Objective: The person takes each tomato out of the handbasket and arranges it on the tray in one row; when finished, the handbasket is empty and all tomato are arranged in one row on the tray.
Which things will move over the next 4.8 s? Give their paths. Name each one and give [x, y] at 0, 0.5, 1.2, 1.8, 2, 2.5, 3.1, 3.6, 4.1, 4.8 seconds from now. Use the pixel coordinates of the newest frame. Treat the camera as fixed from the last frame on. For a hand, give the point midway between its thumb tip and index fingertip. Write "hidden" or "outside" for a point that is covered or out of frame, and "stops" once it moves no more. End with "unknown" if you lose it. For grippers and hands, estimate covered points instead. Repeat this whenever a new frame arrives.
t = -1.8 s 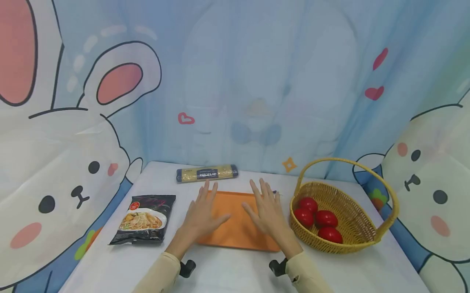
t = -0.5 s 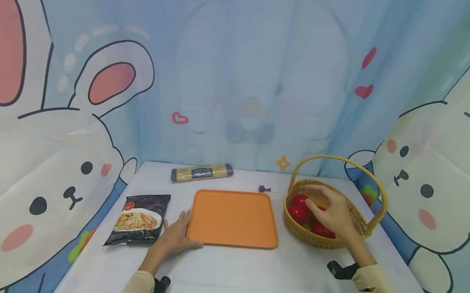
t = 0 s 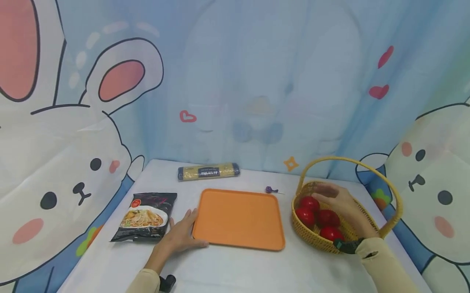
red tomato: [309, 204] [309, 204] [309, 203] [316, 201] [316, 202] [297, 212] [262, 215] [239, 214] [223, 213] [213, 209]
right hand: [324, 189] [320, 196] [317, 198] [324, 192] [323, 194] [305, 206] [270, 210] [245, 210] [231, 208] [222, 204]

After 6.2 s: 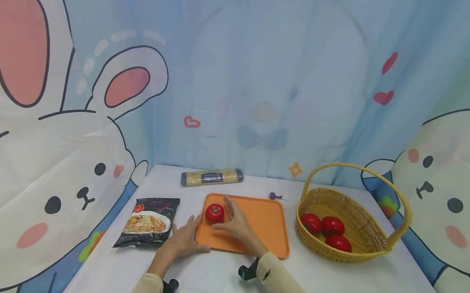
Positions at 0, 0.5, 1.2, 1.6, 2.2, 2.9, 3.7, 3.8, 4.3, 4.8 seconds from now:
red tomato: [310, 223] [310, 223] [309, 222] [317, 212] [313, 214] [313, 212] [313, 208] [314, 208] [302, 215] [274, 215]
right hand: [232, 207] [264, 214] [319, 211] [326, 202] [324, 204] [322, 210] [320, 205] [319, 205] [310, 209] [284, 210]

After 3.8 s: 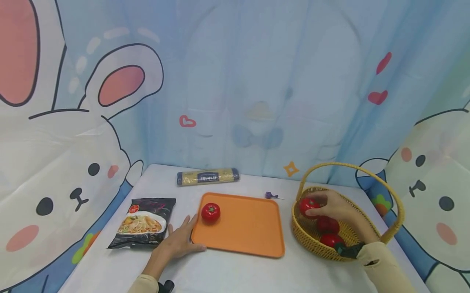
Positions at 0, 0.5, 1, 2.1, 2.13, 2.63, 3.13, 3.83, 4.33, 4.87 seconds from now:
red tomato: [309, 208] [297, 214] [269, 215] [237, 214] [237, 214] stops
red tomato: [328, 225] [328, 225] [328, 225] [328, 225] [328, 225] [328, 225] [328, 225] [328, 225] [329, 214] [330, 205]
right hand: [315, 204] [305, 208] [279, 210] [248, 209] [248, 209] [245, 211] [244, 210] [275, 211] unknown

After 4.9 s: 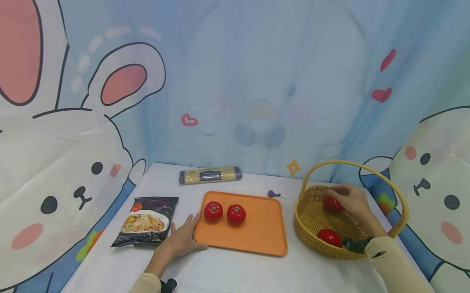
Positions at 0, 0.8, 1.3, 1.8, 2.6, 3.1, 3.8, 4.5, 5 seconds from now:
red tomato: [333, 203] [338, 212] [332, 210] [322, 204] [318, 204] [300, 206] [271, 213] [260, 216] [260, 216]
right hand: [339, 189] [344, 207] [338, 207] [330, 198] [325, 197] [308, 201] [279, 208] [270, 212] [270, 211]

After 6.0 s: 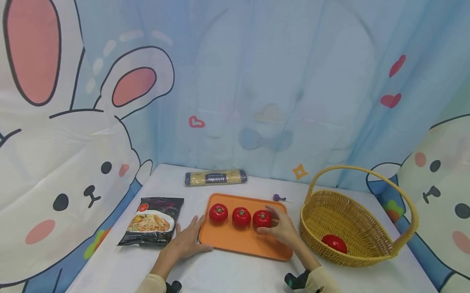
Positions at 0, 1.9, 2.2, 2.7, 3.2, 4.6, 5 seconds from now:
red tomato: [334, 244] [329, 219] [317, 220] [318, 221] [317, 220] [296, 224] [288, 224]
right hand: [273, 214] [354, 199] [339, 207] [327, 214] [327, 212] [301, 221] [296, 220]

